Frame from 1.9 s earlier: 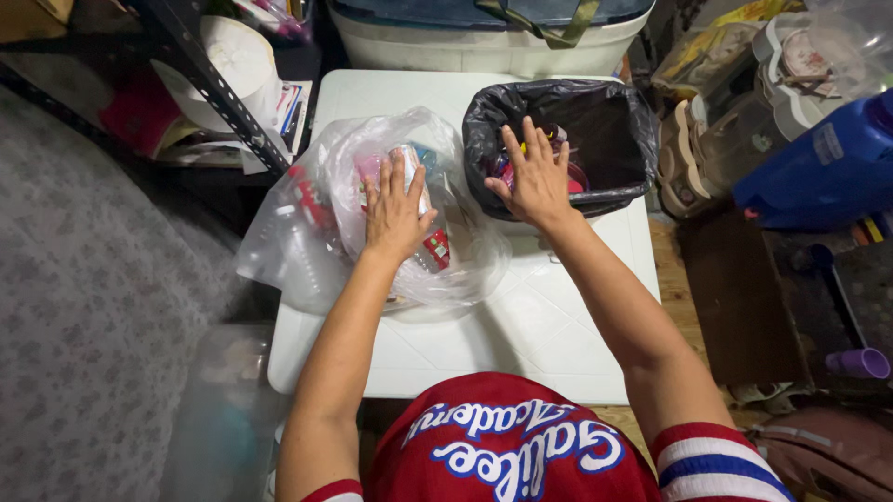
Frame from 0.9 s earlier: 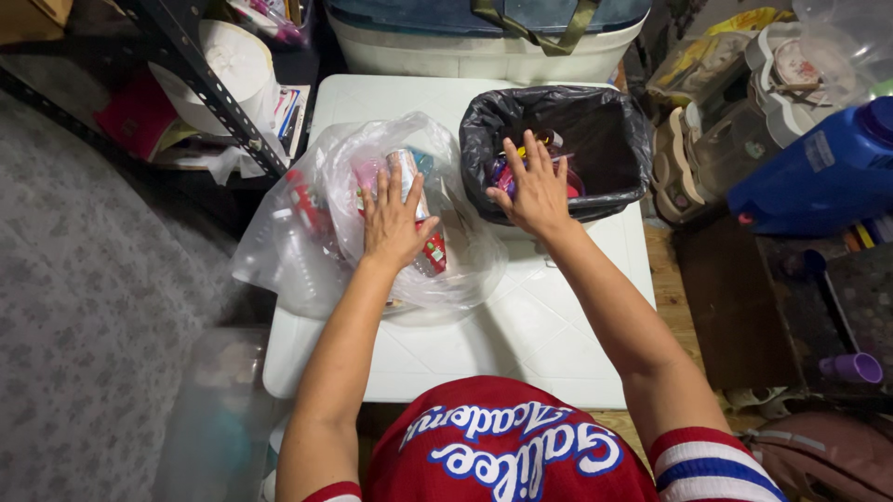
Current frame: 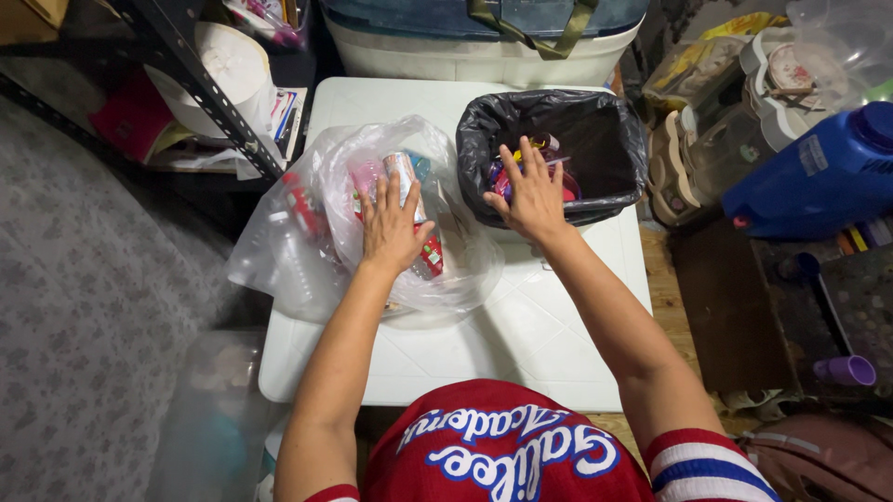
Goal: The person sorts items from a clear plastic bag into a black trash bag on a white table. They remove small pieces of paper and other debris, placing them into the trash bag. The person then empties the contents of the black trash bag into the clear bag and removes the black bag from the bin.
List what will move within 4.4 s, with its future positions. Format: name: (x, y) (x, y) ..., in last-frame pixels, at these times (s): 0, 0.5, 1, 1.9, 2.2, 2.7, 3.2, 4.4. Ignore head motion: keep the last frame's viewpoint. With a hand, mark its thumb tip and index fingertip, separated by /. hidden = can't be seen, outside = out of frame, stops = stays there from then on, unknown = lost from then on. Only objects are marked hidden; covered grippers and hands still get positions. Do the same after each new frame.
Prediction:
crumpled white paper scrap: (540, 259) hidden hidden (542, 261) (517, 267) (519, 265) (517, 257) (517, 257)
wide beige cardboard piece: hidden hidden hidden (437, 200) (437, 200) (437, 200) (437, 200) (426, 229)
small red printed can: (431, 257) (431, 257) (431, 257) (431, 257) (431, 257) (449, 267) (442, 259) hidden
left hand: (431, 226)/(414, 180) (440, 239)/(425, 192) (477, 199)/(460, 184) (456, 297)/(449, 268) (442, 304)/(445, 294) (454, 263)/(444, 244) (445, 284)/(443, 257) (451, 274)/(449, 260)
right hand: (486, 199)/(505, 147) (486, 217)/(493, 174) (504, 212)/(495, 196) (554, 274)/(546, 255) (529, 278)/(523, 267) (519, 281)/(521, 262) (459, 261)/(449, 230) (449, 284)/(445, 242)

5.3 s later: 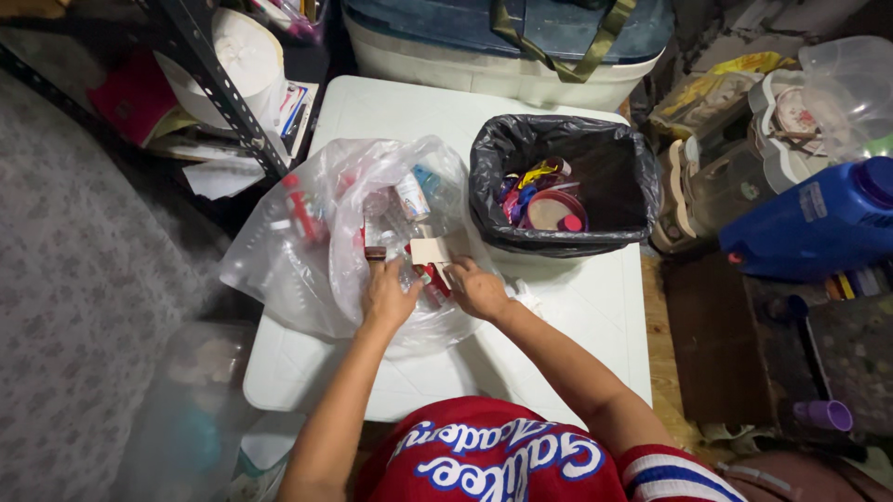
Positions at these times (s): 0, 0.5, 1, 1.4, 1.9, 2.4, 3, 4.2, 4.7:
beige cardboard strip with torn edge: hidden (438, 266) (439, 271) (451, 251) (457, 253) (464, 245) (463, 241) (454, 244) (448, 248)
left hand: (420, 285)/(399, 258) (427, 262)/(423, 241) (393, 274)/(392, 255) (440, 260)/(437, 250) (459, 252)/(451, 248) (465, 243)/(462, 244) (462, 231)/(457, 238) (456, 250)/(451, 232) (452, 247)/(446, 240)
right hand: (454, 294)/(447, 268) (459, 289)/(445, 285) (465, 252)/(463, 247) (469, 244)/(469, 232) (462, 239)/(465, 233) (471, 226)/(470, 228) (489, 199)/(489, 200) (466, 236)/(465, 223) (461, 237)/(462, 235)

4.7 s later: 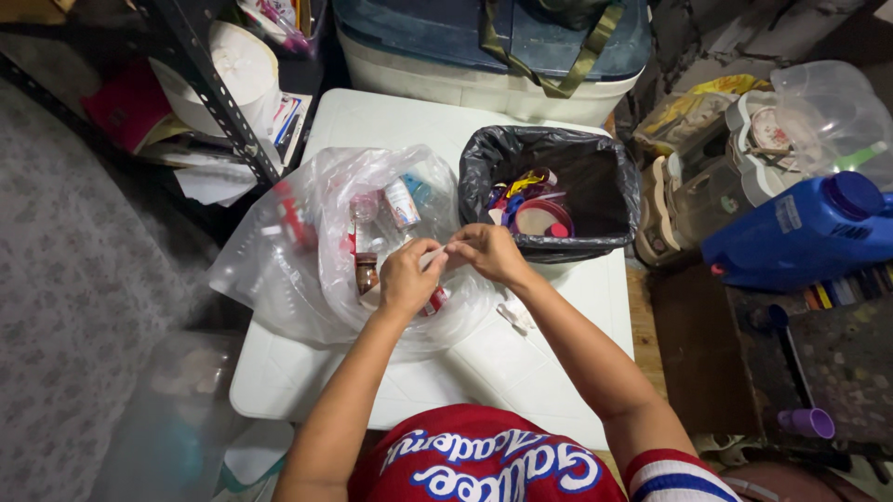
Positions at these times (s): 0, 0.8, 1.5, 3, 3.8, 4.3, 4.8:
beige cardboard strip with torn edge: (440, 257) (443, 253) (433, 266) (440, 262) (456, 253) (522, 189) (532, 189)
long beige cardboard strip: (373, 296) (373, 296) (373, 296) (373, 296) (373, 296) (390, 280) (403, 267)
left hand: (443, 256)/(437, 249) (444, 250)/(440, 250) (425, 273)/(425, 253) (446, 260)/(441, 260) (426, 250)/(428, 245) (410, 287)/(394, 263) (393, 283)/(394, 273)
right hand: (453, 247)/(453, 245) (453, 235)/(451, 242) (531, 197)/(542, 170) (450, 243)/(451, 249) (450, 257)/(451, 245) (513, 187)/(520, 179) (528, 190)/(531, 181)

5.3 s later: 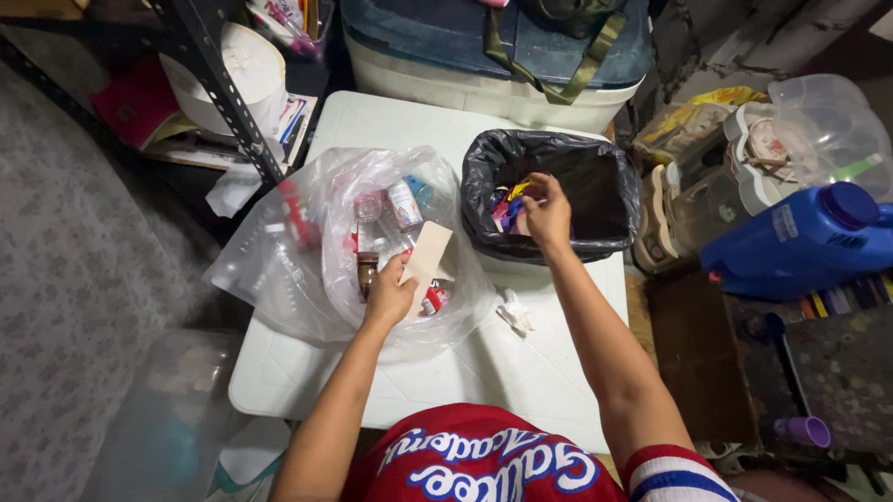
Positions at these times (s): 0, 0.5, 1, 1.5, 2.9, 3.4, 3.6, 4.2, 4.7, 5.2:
long beige cardboard strip: (424, 262) (437, 262) (437, 262) (440, 267) (436, 269) (432, 263) (436, 263) (444, 262) (435, 263) (435, 265)
left hand: (416, 280)/(410, 260) (424, 275)/(424, 256) (437, 263)/(432, 260) (441, 256)/(439, 256) (443, 270)/(436, 252) (436, 266)/(430, 255) (440, 264)/(433, 258) (443, 259)/(441, 260) (426, 260)/(423, 253) (434, 266)/(423, 251)
right hand: (524, 198)/(531, 177) (450, 245)/(444, 229) (442, 251)/(442, 254) (450, 230)/(451, 238) (444, 255)/(448, 249) (448, 252)/(448, 248) (447, 253)/(446, 254) (450, 240)/(450, 249) (507, 208)/(506, 206) (529, 196)/(533, 178)

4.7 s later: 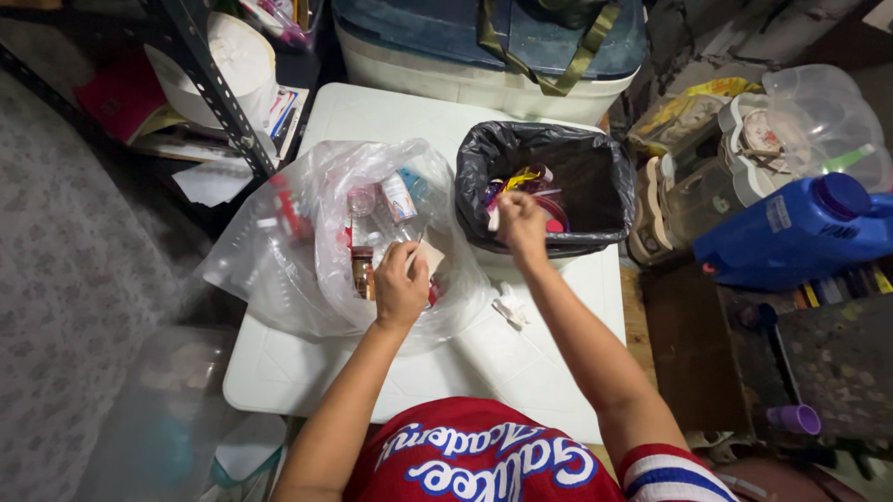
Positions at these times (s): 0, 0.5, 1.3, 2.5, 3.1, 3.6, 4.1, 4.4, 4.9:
long beige cardboard strip: (430, 258) (430, 260) (427, 259) (435, 261) (420, 258) (426, 255) (441, 245) (449, 239) (472, 211)
left hand: (421, 255)/(418, 248) (428, 261)/(417, 246) (439, 257)/(427, 249) (431, 250)/(427, 250) (408, 249)/(407, 247) (417, 257)/(414, 249) (428, 251)/(431, 255) (421, 266)/(421, 256) (429, 286)/(425, 271)
right hand: (501, 202)/(500, 200) (523, 190)/(528, 172) (443, 241)/(442, 247) (443, 232)/(443, 242) (493, 195)/(489, 197) (507, 189)/(505, 188) (447, 242)/(446, 237) (454, 241)/(453, 231) (479, 218)/(484, 204)

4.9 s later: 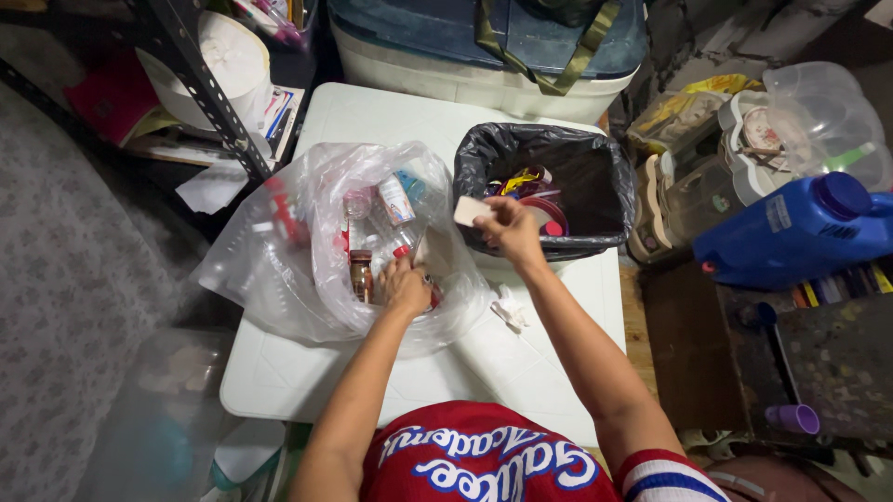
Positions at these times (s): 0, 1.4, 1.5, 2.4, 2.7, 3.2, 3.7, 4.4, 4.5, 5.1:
wide beige cardboard piece: hidden (423, 247) (424, 244) (448, 276) (453, 274) (447, 272) (447, 275) (445, 285) (446, 287) (441, 258)
left hand: (428, 286)/(424, 271) (401, 265)/(398, 256) (399, 262)/(396, 254) (441, 257)/(433, 254) (440, 258)/(437, 260) (436, 261)/(433, 261) (438, 272)/(432, 271) (428, 280)/(422, 281) (427, 282)/(422, 280) (433, 252)/(427, 249)
right hand: (478, 219)/(483, 204) (496, 204)/(496, 200) (476, 221)/(477, 213) (448, 244)/(449, 251) (450, 241)/(450, 253) (446, 233)/(445, 244) (461, 223)/(457, 230) (484, 198)/(480, 201) (495, 200)/(488, 205) (461, 228)/(461, 222)

